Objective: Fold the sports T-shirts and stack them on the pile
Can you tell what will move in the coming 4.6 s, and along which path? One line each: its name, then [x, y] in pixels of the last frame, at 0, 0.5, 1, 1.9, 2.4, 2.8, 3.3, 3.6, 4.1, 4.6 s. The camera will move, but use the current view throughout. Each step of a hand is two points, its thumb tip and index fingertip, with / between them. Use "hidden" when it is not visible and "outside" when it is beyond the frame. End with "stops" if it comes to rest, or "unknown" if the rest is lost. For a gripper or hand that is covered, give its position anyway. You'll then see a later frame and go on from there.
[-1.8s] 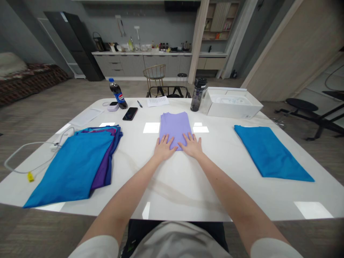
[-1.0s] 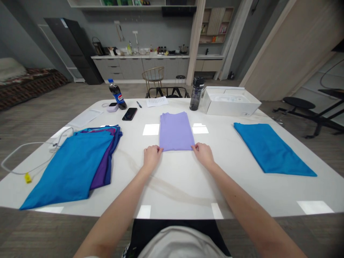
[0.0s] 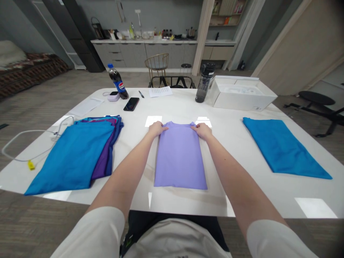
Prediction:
lavender T-shirt: [180, 155] [180, 161] [236, 188] [290, 150] [284, 151] stops
blue T-shirt with white marathon print: [73, 156] [73, 156] [73, 156] [73, 156] [73, 156] [73, 156] [73, 156] [76, 153] [145, 133] [200, 159]
left hand: [168, 129]/[163, 129] [168, 132]/[167, 132] [223, 135]/[219, 135] [247, 123]/[243, 119] [215, 127]/[215, 119] [141, 127]/[141, 118] [84, 132]/[86, 134] [77, 123]/[80, 124] [197, 134]/[199, 137] [206, 142]/[206, 143]
right hand: [191, 127]/[195, 131] [198, 135]/[197, 136] [277, 164]/[271, 161] [286, 132]/[297, 129] [239, 129]/[242, 123] [158, 130]/[159, 127] [139, 132]/[141, 129] [142, 130]/[143, 129] [202, 121]/[201, 123] [202, 150]/[200, 146]

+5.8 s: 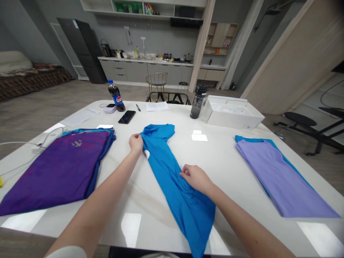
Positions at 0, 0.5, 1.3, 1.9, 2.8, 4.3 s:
blue T-shirt with white marathon print: [175, 179] [171, 181] [162, 174] [179, 162] [180, 160] [181, 154]
right hand: [181, 173]/[183, 175] [169, 168]/[170, 172] [154, 141]/[156, 141] [225, 142]/[225, 143] [225, 134]/[227, 137] [192, 142]/[194, 138]

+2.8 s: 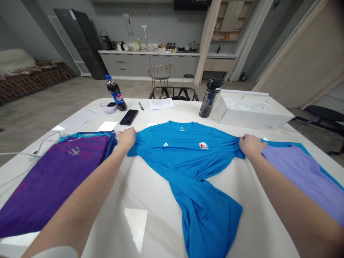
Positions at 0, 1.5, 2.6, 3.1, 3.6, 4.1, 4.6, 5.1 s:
blue T-shirt with white marathon print: [188, 166] [190, 160] [189, 183] [188, 187] [187, 189] [189, 189] [185, 187] [186, 186]
left hand: [135, 132]/[134, 133] [185, 154]/[186, 149] outside/[143, 253] outside [153, 257]/[153, 238] [164, 147]/[158, 137] [146, 133]/[136, 130] [145, 135]/[130, 133]
right hand: [242, 137]/[244, 139] [204, 148]/[205, 143] outside/[254, 257] outside outside [214, 157]/[213, 151] [226, 138]/[233, 136] [227, 138]/[242, 140]

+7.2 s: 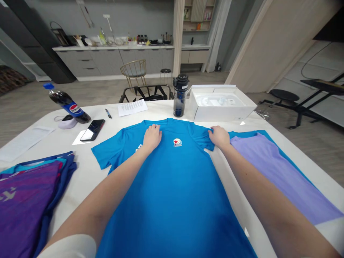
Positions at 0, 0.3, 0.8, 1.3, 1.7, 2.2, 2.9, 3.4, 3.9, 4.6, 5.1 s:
blue T-shirt with white marathon print: [169, 179] [174, 177] [172, 177] [165, 181] [162, 182] [160, 182] [164, 196] [157, 192] [151, 189] [149, 182] [155, 190]
left hand: [161, 132]/[160, 126] [178, 121]/[179, 119] [178, 121]/[178, 121] [162, 115]/[167, 120] [158, 141]/[152, 139] [142, 130]/[142, 131] [162, 155]/[162, 144] [177, 174]/[180, 172] outside/[191, 250] outside [158, 202]/[160, 196]
right hand: [209, 130]/[210, 128] [211, 131]/[214, 132] [212, 132]/[214, 134] [156, 114]/[161, 123] [176, 125]/[172, 121] [179, 120]/[177, 120] [184, 172]/[182, 163] [229, 245]/[238, 250] outside outside [190, 221]/[189, 216]

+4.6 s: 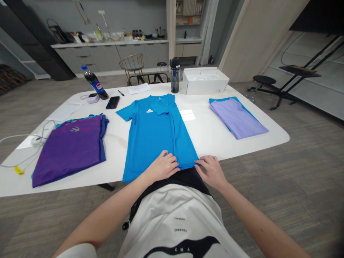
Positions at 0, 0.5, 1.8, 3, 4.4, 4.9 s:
blue T-shirt with white marathon print: [157, 135] [161, 143] [161, 143] [166, 129] [166, 140] [167, 137]
left hand: [179, 169]/[177, 166] [166, 126]/[166, 126] [159, 108]/[158, 104] [161, 87]/[161, 89] [159, 114]/[158, 109] [152, 135]/[149, 136]
right hand: [197, 165]/[194, 163] [183, 131]/[183, 133] [158, 100]/[160, 97] [157, 92]/[156, 92] [161, 110]/[162, 106] [158, 118]/[154, 116]

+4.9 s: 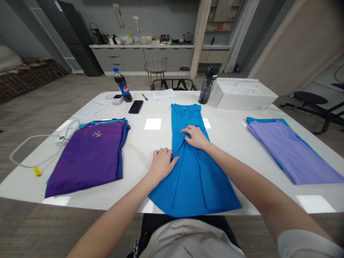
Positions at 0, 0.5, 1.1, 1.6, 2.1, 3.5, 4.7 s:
blue T-shirt with white marathon print: [191, 158] [193, 161] [196, 156] [197, 156] [197, 155] [188, 120] [188, 119]
left hand: [177, 158]/[173, 156] [176, 184]/[175, 181] [213, 201]/[214, 198] [191, 196]/[199, 196] [186, 204]/[189, 207] [173, 100]/[174, 100] [188, 131]/[187, 124]
right hand: [186, 135]/[180, 132] [184, 157]/[181, 158] [203, 170]/[199, 167] [219, 189]/[212, 187] [235, 196]/[231, 198] [202, 100]/[202, 101] [193, 128]/[193, 122]

